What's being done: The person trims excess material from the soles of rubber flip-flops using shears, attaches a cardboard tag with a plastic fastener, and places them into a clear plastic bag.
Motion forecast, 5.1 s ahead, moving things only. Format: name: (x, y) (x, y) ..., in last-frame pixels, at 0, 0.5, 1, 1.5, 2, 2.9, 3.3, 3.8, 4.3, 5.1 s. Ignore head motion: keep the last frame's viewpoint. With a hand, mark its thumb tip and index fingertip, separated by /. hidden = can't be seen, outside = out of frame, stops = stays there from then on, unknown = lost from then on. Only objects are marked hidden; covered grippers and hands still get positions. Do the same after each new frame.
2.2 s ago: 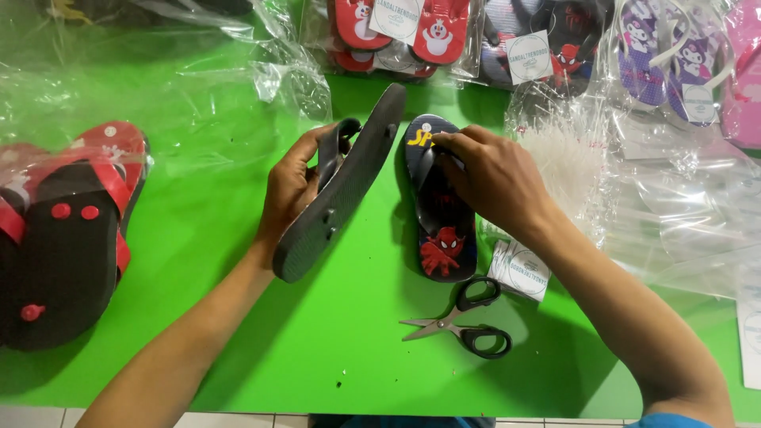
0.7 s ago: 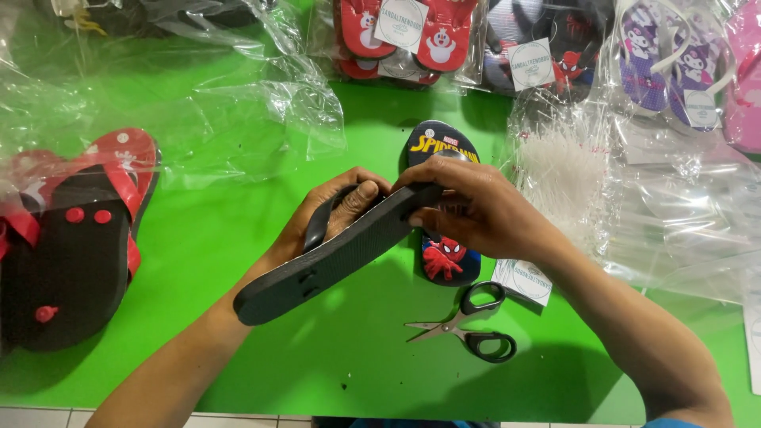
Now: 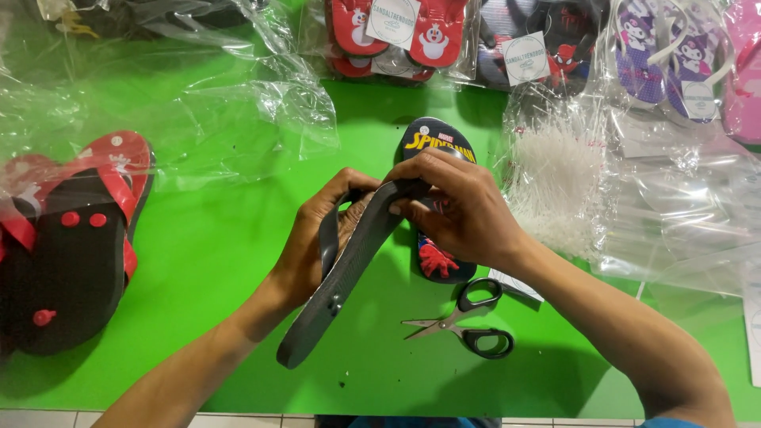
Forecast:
black Spider-Man flip-flop: (346, 264) (329, 251) (335, 265) (356, 219) (354, 224) (340, 194) stops
black Spider-Man flip-flop: (442, 204) (442, 204) (442, 204) (442, 204) (442, 204) (416, 241) (412, 248) (415, 250) (416, 250) (419, 235)
left hand: (377, 200)/(390, 193) (371, 186)/(387, 190) (370, 192)/(383, 190) (350, 183)/(369, 152) (340, 194)/(361, 143) (424, 219)/(419, 199) (405, 201)/(405, 192) (416, 207)/(401, 203) (412, 201)/(402, 209) (410, 196)/(397, 187)
right hand: (391, 205)/(385, 181) (412, 205)/(389, 163) (393, 212)/(384, 170) (440, 170)/(435, 134) (439, 138)/(443, 119) (442, 191)/(422, 139) (436, 215)/(417, 164) (441, 221)/(427, 181) (425, 205)/(428, 175) (433, 203)/(427, 177)

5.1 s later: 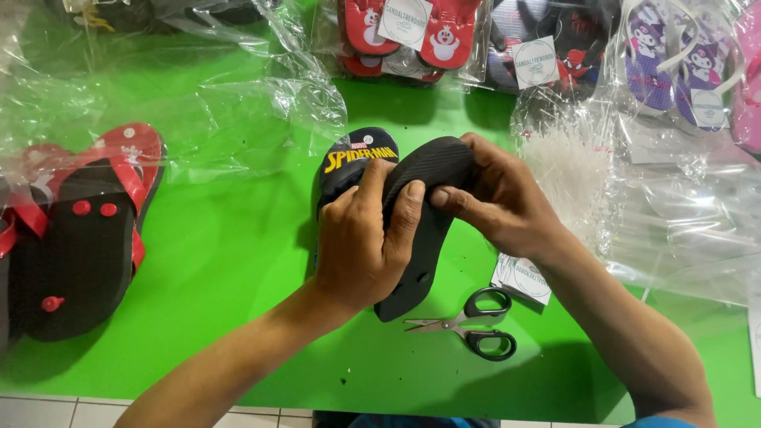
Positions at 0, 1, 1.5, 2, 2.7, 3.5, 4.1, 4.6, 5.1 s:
black Spider-Man flip-flop: (352, 181) (352, 181) (344, 204) (358, 191) (347, 195) stops
black Spider-Man flip-flop: (423, 228) (443, 199) (414, 217) (417, 200) stops
thin clear plastic tag fastener: hidden hidden hidden hidden hidden (638, 61) (602, 69) (545, 97) (465, 136)
left hand: (416, 188)/(404, 179) (350, 212)/(348, 196) (342, 252)/(307, 186) (357, 237)/(319, 160) (421, 295)/(426, 247) (419, 296)/(428, 246) (558, 274)/(566, 209) (558, 274)/(567, 206) (419, 175)/(444, 135)
right hand: (439, 196)/(433, 171) (456, 156)/(468, 126) (449, 180)/(436, 142) (421, 180)/(426, 133) (569, 101)/(582, 122) (680, 10)/(678, 18) (608, 50)/(612, 51) outside (521, 121)/(525, 135)

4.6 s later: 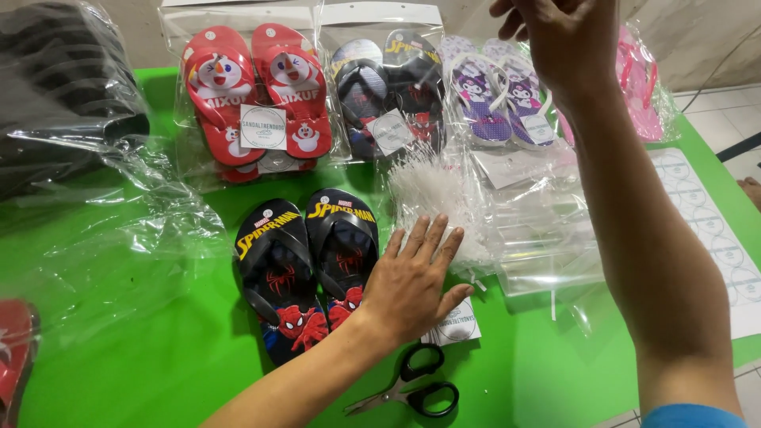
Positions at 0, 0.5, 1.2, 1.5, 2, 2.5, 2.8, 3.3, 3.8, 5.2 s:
black-handled scissors: (404, 392) (404, 392) (377, 403) (370, 399) (353, 288) (347, 294) (363, 283) (377, 273) (367, 303) (330, 297)
thin clear plastic tag fastener: (405, 153) (342, 206) (264, 286) (264, 286) (324, 304) (337, 305) (331, 302) (336, 288) (347, 312) (299, 293)
left hand: (472, 287)/(460, 229) (305, 251)/(318, 213) (266, 288)/(277, 280) (266, 292)/(276, 302) (304, 298)/(302, 305) (310, 301)/(307, 308) (316, 320)/(308, 315) (319, 314)/(327, 307) (334, 302)/(346, 314) (296, 299)/(301, 313)
right hand: outside (388, 179)/(395, 189) (407, 397)/(389, 365) (410, 393)/(381, 374) (354, 327)/(355, 266) (342, 309)/(349, 268) (349, 301)/(361, 260) (362, 287)/(380, 246) (356, 308)/(365, 278) (353, 303)/(343, 281)

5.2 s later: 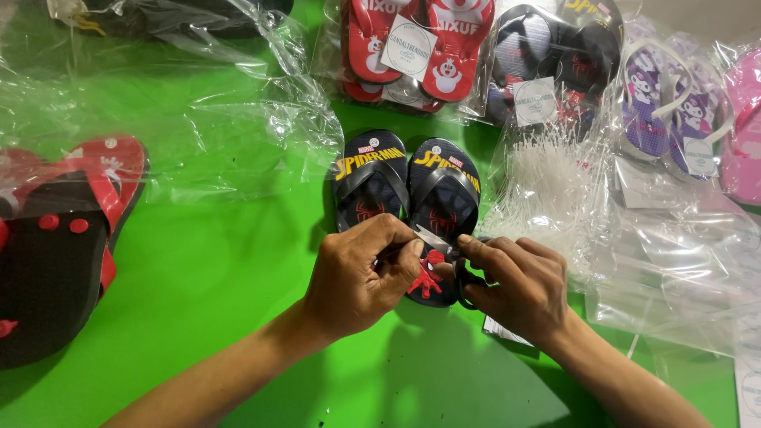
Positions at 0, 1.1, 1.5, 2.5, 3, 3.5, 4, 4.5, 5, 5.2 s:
black-handled scissors: (458, 254) (458, 256) (459, 255) (457, 256) (457, 255) (458, 256) (459, 255) (488, 252) (453, 268) (449, 270)
thin clear plastic tag fastener: (419, 237) (410, 235) (409, 234) (406, 237) (407, 234) (408, 235) (410, 233) (431, 247) (407, 238) (407, 242)
left hand: (416, 242)/(413, 257) (404, 232)/(405, 243) (403, 232)/(402, 240) (400, 234)/(397, 244) (399, 230)/(398, 242) (400, 231)/(398, 248) (401, 231)/(402, 244) (421, 245)/(427, 244) (397, 237)/(388, 258) (398, 241)/(387, 263)
right hand: (456, 267)/(456, 240) (463, 263)/(459, 241) (458, 260)/(460, 239) (466, 262)/(458, 243) (454, 262)/(456, 244) (465, 265)/(456, 246) (466, 264)/(458, 246) (451, 273)/(468, 227) (437, 284)/(458, 259) (425, 302)/(454, 266)

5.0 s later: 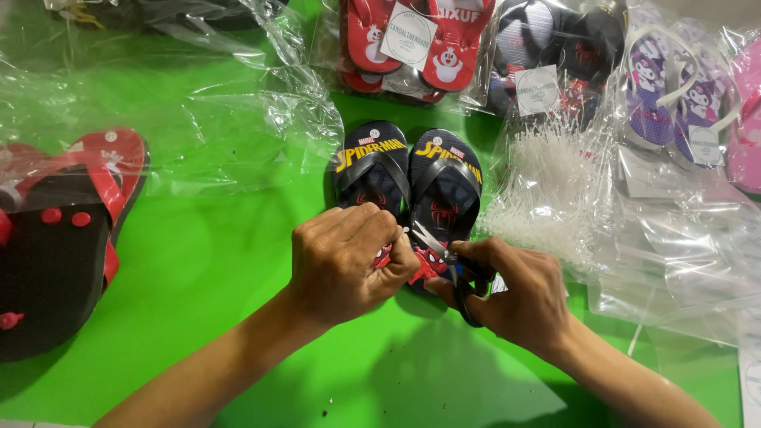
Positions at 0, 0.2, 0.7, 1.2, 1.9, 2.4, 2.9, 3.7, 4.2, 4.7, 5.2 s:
left hand: (396, 229)/(387, 250) (397, 234)/(386, 256) (402, 235)/(392, 251) (404, 235)/(396, 249) (401, 232)/(402, 242) (403, 234)/(405, 242) (402, 234)/(402, 241) (397, 234)/(401, 241) (406, 231)/(403, 245) (404, 227)/(396, 245) (399, 235)/(388, 251)
right hand: (437, 277)/(458, 251) (425, 295)/(455, 259) (446, 277)/(461, 259) (455, 269)/(466, 260) (441, 279)/(470, 257) (443, 278)/(471, 255) (446, 276)/(470, 254) (449, 272)/(471, 254) (449, 271)/(464, 251) (456, 264)/(471, 251) (431, 296)/(462, 260)

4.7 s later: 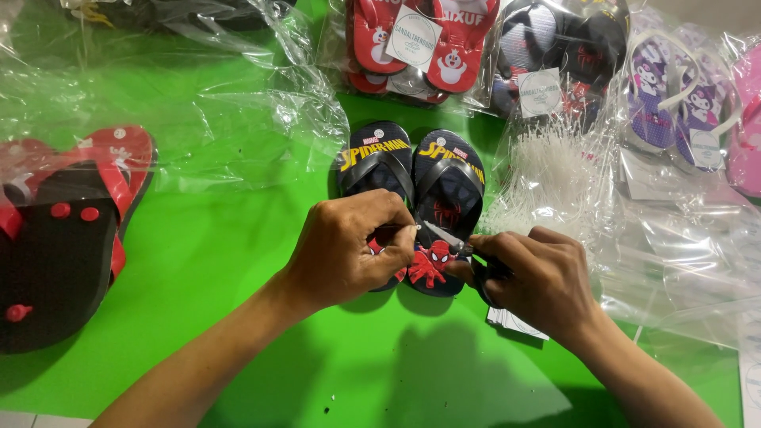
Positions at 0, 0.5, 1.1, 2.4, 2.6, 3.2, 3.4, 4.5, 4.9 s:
black-handled scissors: (467, 251) (457, 262) (457, 262) (421, 355) (429, 359) stops
thin clear plastic tag fastener: (416, 228) (416, 234) (418, 237) (377, 159) (442, 243) (462, 204) (458, 197) (425, 205) (420, 205)
left hand: (410, 225)/(402, 243) (406, 233)/(394, 249) (409, 233)/(398, 253) (373, 170)/(380, 182) (435, 243)/(429, 242) (418, 204)/(416, 186) (388, 185)/(387, 183) (391, 196)/(391, 193) (406, 209)/(409, 207)
right hand: (460, 263)/(475, 250) (435, 294)/(466, 259) (435, 287)/(469, 265) (443, 376)/(420, 329) (448, 280)/(459, 217) (519, 209)/(515, 205) (537, 196)/(535, 197) (459, 209)/(449, 203) (424, 222)/(424, 203)

